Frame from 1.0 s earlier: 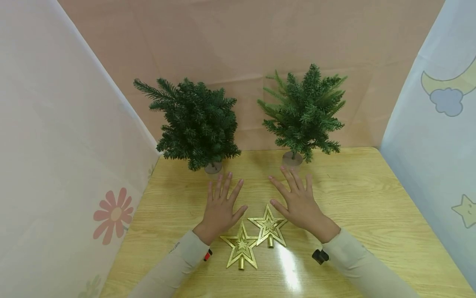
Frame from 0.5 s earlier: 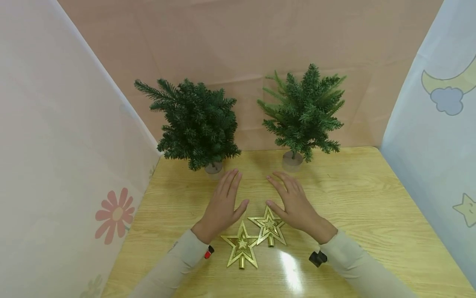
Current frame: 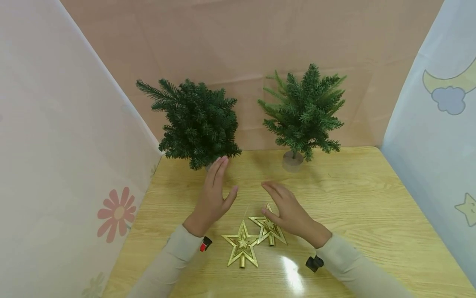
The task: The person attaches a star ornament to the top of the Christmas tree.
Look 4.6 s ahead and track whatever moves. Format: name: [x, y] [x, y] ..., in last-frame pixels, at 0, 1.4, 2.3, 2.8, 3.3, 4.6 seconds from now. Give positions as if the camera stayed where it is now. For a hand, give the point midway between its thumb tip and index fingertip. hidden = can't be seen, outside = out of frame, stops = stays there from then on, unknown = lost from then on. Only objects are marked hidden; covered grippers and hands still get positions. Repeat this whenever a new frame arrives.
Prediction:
left hand: [234, 173] [190, 156] [186, 148] stops
right hand: [265, 199] [249, 239] [250, 244] [251, 247] [249, 249] [252, 254]

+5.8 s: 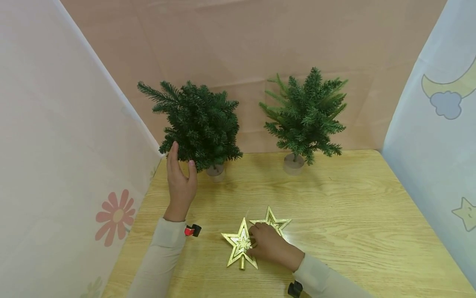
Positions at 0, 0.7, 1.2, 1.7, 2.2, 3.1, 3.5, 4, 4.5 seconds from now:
gold star tree topper: [242, 243] [241, 244] [238, 241] [238, 237] [241, 234] [241, 224] [242, 216] [243, 206] [244, 202]
right hand: [252, 248] [251, 241] [251, 239] [252, 236] [253, 234] [255, 225] [255, 219] [257, 211] [258, 206]

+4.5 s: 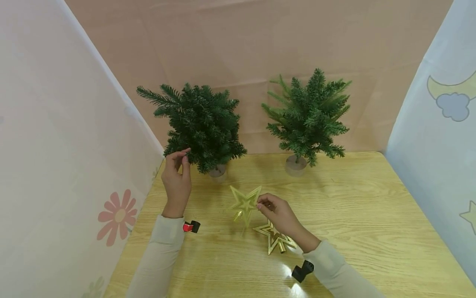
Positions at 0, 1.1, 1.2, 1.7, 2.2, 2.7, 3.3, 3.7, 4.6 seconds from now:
gold star tree topper: [246, 204] [245, 189] [244, 188] [245, 182] [243, 179] [238, 173] [233, 165] [232, 163] [228, 149]
right hand: [260, 207] [259, 192] [259, 191] [261, 185] [258, 180] [253, 173] [249, 165] [248, 161] [243, 146]

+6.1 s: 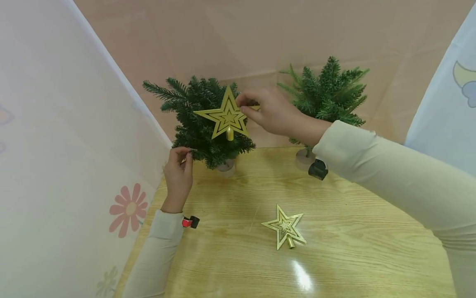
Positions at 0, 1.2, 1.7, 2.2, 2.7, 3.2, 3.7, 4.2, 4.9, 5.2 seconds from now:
gold star tree topper: [228, 117] [216, 77] [211, 78] [210, 81] [211, 85] [210, 85] [210, 86] [209, 90] [209, 92] [210, 94]
right hand: [241, 107] [232, 70] [226, 68] [224, 71] [224, 74] [222, 74] [220, 74] [218, 79] [218, 82] [218, 83]

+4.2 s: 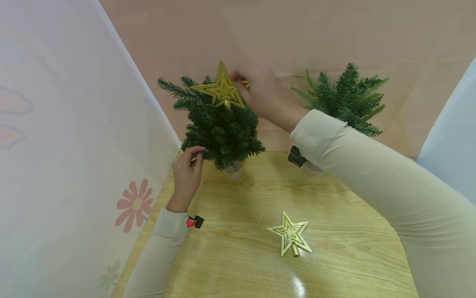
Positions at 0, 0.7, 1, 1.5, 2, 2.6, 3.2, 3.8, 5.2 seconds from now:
right hand: [234, 80] [235, 83] [234, 84] [235, 84] [235, 82] [238, 72] [247, 81] [241, 91] [239, 95]

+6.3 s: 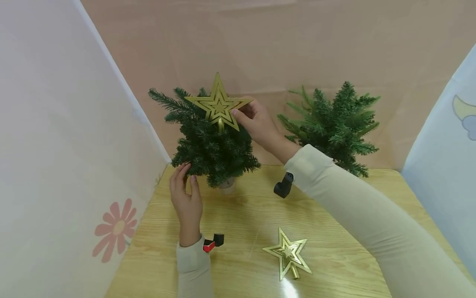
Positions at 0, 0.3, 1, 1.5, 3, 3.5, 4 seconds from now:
right hand: [235, 107] [229, 112] [229, 114] [233, 118] [230, 110] [229, 113] [231, 114]

